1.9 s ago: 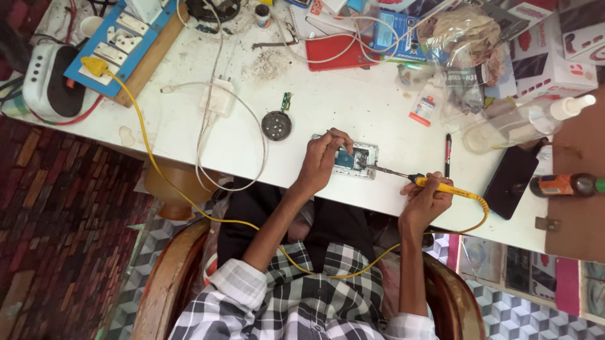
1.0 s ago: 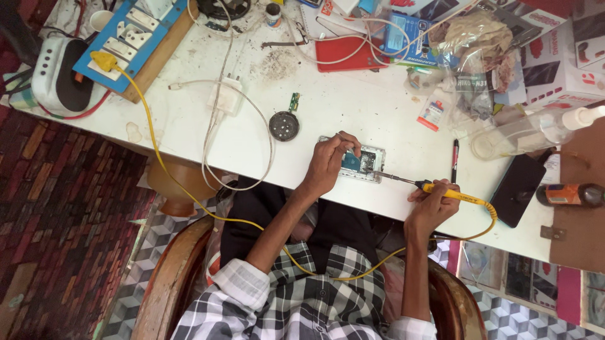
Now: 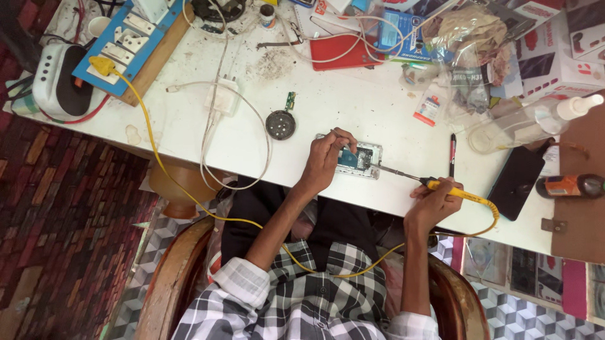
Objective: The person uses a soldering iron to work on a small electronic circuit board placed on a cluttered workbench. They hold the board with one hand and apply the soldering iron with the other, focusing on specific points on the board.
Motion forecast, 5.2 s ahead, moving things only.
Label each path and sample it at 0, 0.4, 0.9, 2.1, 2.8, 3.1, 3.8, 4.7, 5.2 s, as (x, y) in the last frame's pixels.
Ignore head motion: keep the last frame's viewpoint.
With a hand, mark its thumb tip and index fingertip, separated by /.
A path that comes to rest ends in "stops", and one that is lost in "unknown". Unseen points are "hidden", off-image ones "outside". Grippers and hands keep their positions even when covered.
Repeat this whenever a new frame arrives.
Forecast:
yellow soldering iron: (435, 185) (433, 184) (432, 182) (430, 186) (404, 210) (396, 220) (402, 212) (438, 183) (434, 181)
right hand: (449, 178)/(439, 182) (449, 176)/(437, 181) (447, 173)/(432, 182) (445, 177)/(433, 187) (411, 201)/(409, 215) (405, 215)/(400, 227) (411, 203)/(405, 219) (458, 177)/(443, 186) (452, 176)/(442, 181)

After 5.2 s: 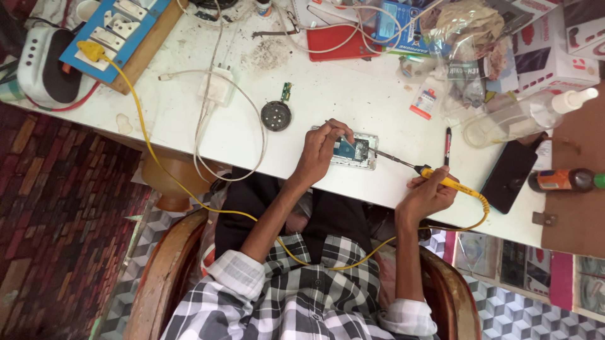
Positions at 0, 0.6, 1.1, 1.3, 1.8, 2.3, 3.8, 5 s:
yellow soldering iron: (428, 174) (425, 177) (399, 199) (382, 205) (369, 219) (405, 209) (429, 174) (430, 172)
right hand: (446, 169)/(436, 174) (439, 166)/(428, 179) (408, 192)/(405, 209) (389, 200)/(389, 213) (371, 216)/(370, 232) (414, 207)/(412, 215) (444, 163)/(437, 172) (445, 165)/(438, 172)

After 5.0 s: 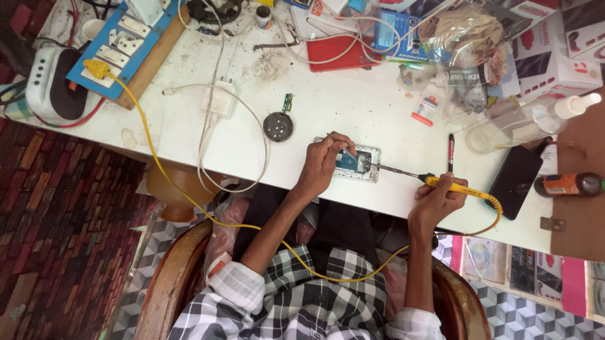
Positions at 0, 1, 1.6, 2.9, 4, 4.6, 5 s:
yellow soldering iron: (435, 181) (433, 180) (433, 181) (432, 181) (435, 184) (435, 181) (435, 195)
right hand: (450, 174)/(443, 181) (449, 171)/(438, 182) (448, 171)/(442, 181) (447, 173)/(438, 180) (453, 174)/(443, 185) (453, 173)/(441, 181) (457, 189)/(441, 196)

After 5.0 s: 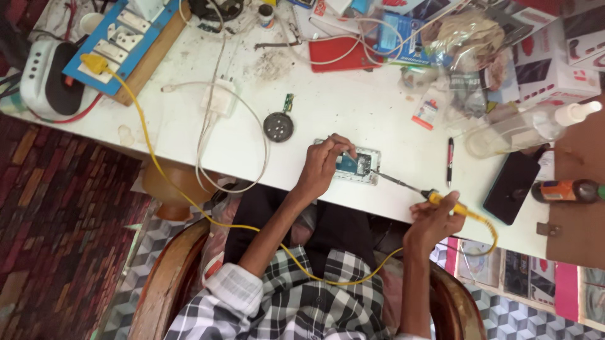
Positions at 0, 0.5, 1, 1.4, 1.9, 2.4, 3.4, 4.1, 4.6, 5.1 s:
yellow soldering iron: (436, 198) (430, 200) (433, 194) (436, 181) (437, 180) (436, 179) (432, 179) (436, 186) stops
right hand: (458, 193)/(442, 200) (448, 195)/(437, 201) (446, 190)/(441, 193) (453, 171)/(447, 183) (451, 173)/(445, 181) (450, 173)/(443, 179) (446, 174)/(439, 181) (451, 177)/(444, 185) stops

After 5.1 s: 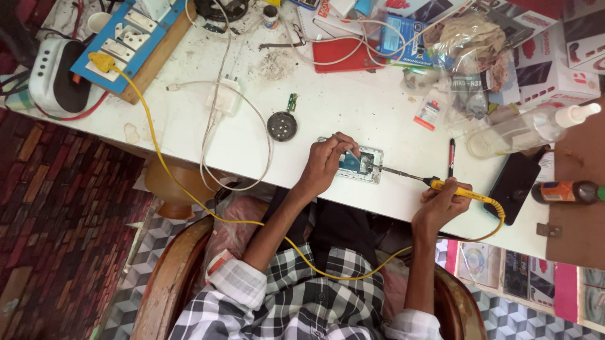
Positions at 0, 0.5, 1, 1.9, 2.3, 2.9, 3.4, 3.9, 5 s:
yellow soldering iron: (439, 185) (439, 186) (438, 184) (428, 199) (424, 201) (414, 213) (394, 223) (371, 221) (388, 232)
right hand: (456, 177)/(448, 187) (456, 178)/(449, 188) (454, 176)/(449, 185) (448, 197)/(434, 202) (441, 196)/(426, 203) (428, 216)/(420, 225) (405, 225)/(399, 236) (371, 224)/(372, 241) (395, 237)/(391, 244)

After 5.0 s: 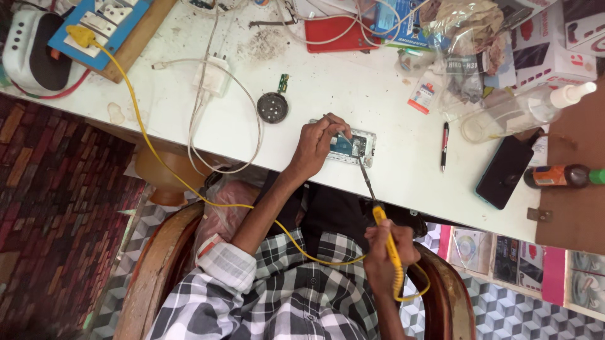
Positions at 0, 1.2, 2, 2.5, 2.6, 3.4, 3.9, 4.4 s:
yellow soldering iron: (379, 215) (425, 173) (421, 175) (422, 176) (423, 176) (424, 177) (423, 176) (428, 178)
right hand: (386, 220)/(381, 227) (452, 169)/(434, 175) (444, 170)/(428, 177) (446, 172)/(432, 178) (447, 172)/(431, 178) (449, 174)/(433, 179) (447, 172)/(432, 177) (454, 176)/(436, 179)

